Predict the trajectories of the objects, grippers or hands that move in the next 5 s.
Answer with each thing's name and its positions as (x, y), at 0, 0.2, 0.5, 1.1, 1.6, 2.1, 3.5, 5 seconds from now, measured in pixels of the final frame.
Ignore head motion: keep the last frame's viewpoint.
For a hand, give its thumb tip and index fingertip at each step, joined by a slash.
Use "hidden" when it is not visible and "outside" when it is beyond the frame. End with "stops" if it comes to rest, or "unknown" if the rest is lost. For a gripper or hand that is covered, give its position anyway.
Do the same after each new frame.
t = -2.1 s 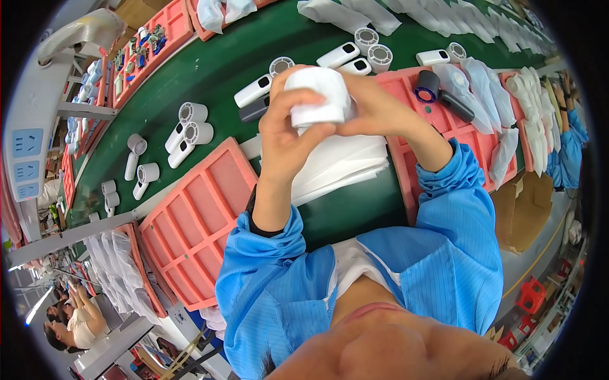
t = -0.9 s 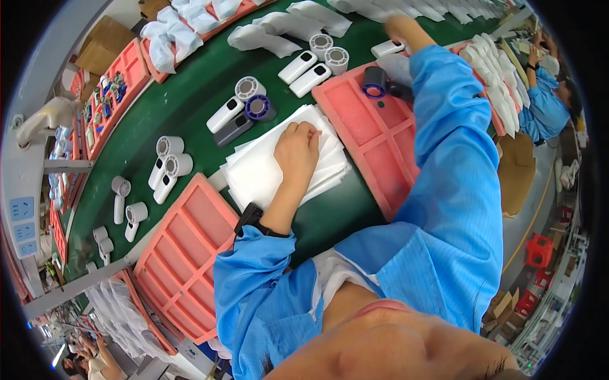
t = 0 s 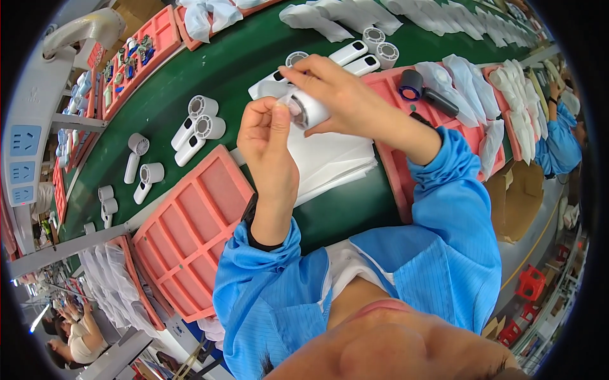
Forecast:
white handheld fan: (303, 104) (301, 87) (317, 70) (289, 75) (292, 23) (357, 17) stops
white handheld fan: (356, 48) (356, 48) (356, 48) (356, 48) (356, 48) (373, 42) (294, 101) (297, 83)
white protective sleeve: (278, 95) (278, 76) (310, 66) (289, 73) (289, 21) (357, 17) stops
white protective sleeve: hidden hidden hidden hidden hidden hidden (245, 96) (293, 84)
left hand: (284, 104)/(282, 102) (318, 113)/(311, 103) (333, 114)/(320, 87) (297, 110)/(260, 97) (279, 96)/(264, 93) (345, 126)/(336, 126) (256, 97)/(254, 93) (273, 107)/(254, 102)
right hand: (311, 119)/(285, 77) (303, 108)/(288, 60) (312, 93)/(311, 54) (316, 105)/(304, 77) (313, 56)/(310, 32) (387, 46)/(378, 35) (321, 109)/(307, 65) (314, 108)/(312, 80)

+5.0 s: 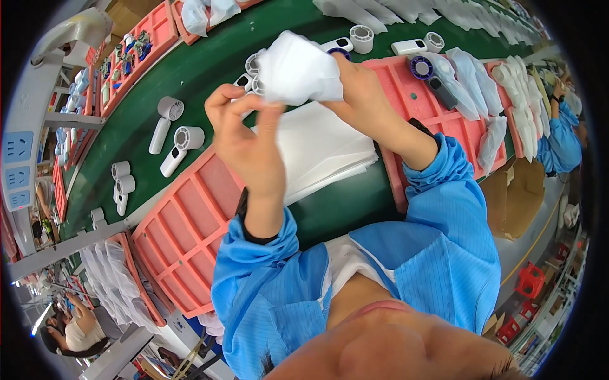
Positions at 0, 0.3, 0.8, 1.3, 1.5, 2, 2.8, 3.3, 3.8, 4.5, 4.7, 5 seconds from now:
white handheld fan: (300, 71) (290, 3) (331, 16) stops
white handheld fan: (418, 45) (418, 45) (425, 45) (398, 42) (342, 82) (416, 69) (414, 68) (407, 76) (385, 78) (346, 94) (334, 95) (330, 84)
white protective sleeve: (297, 69) (287, 3) (331, 16) stops
white protective sleeve: hidden hidden hidden (339, 102) (316, 115) (309, 112) (279, 133) (273, 132) (282, 110) (280, 109) (273, 112) (297, 91)
left hand: (274, 99)/(255, 94) (309, 95)/(299, 91) (350, 121)/(342, 119) (332, 100)/(327, 103) (295, 93)/(294, 94) (287, 92)/(280, 90) (307, 172)/(297, 158) (288, 158)/(286, 152) (335, 131)/(329, 122) (311, 101)/(311, 104) (306, 102)/(306, 110) (282, 87)/(289, 88)
right hand: (315, 101)/(313, 73) (297, 33)/(307, 18) (434, 52)/(433, 44) (418, 53)/(409, 12) (352, 99)/(333, 53) (442, 86)/(444, 34) (438, 87)/(441, 36) (432, 92)/(434, 43) (407, 97)/(403, 50) (364, 106)/(347, 70) (347, 106)/(332, 75) (348, 93)/(340, 58)

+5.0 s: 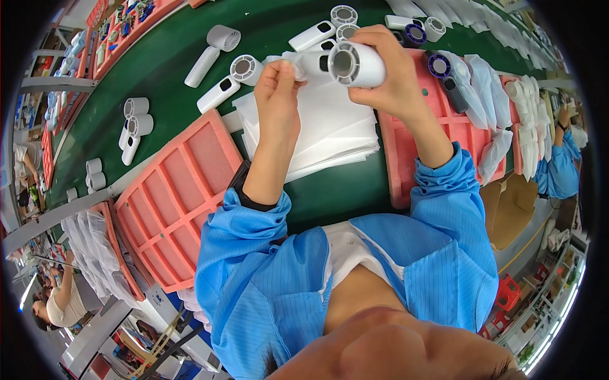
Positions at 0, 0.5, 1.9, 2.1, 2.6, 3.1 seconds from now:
white handheld fan: (343, 64) (344, 69) (322, 52) (319, 71) (344, 68) outside
white protective sleeve: (303, 66) (304, 54) (322, 51) (319, 71) (344, 68) outside
left hand: (287, 60)/(295, 62) (328, 65)/(328, 66) (327, 91)/(303, 81) (290, 72)/(275, 66) (290, 57)/(299, 61) (267, 81)/(255, 52)
right hand: (359, 77)/(357, 38) (344, 88)/(336, 49) (338, 78)/(346, 54) (338, 103)/(340, 73) (364, 115)/(346, 81) (377, 0)/outside

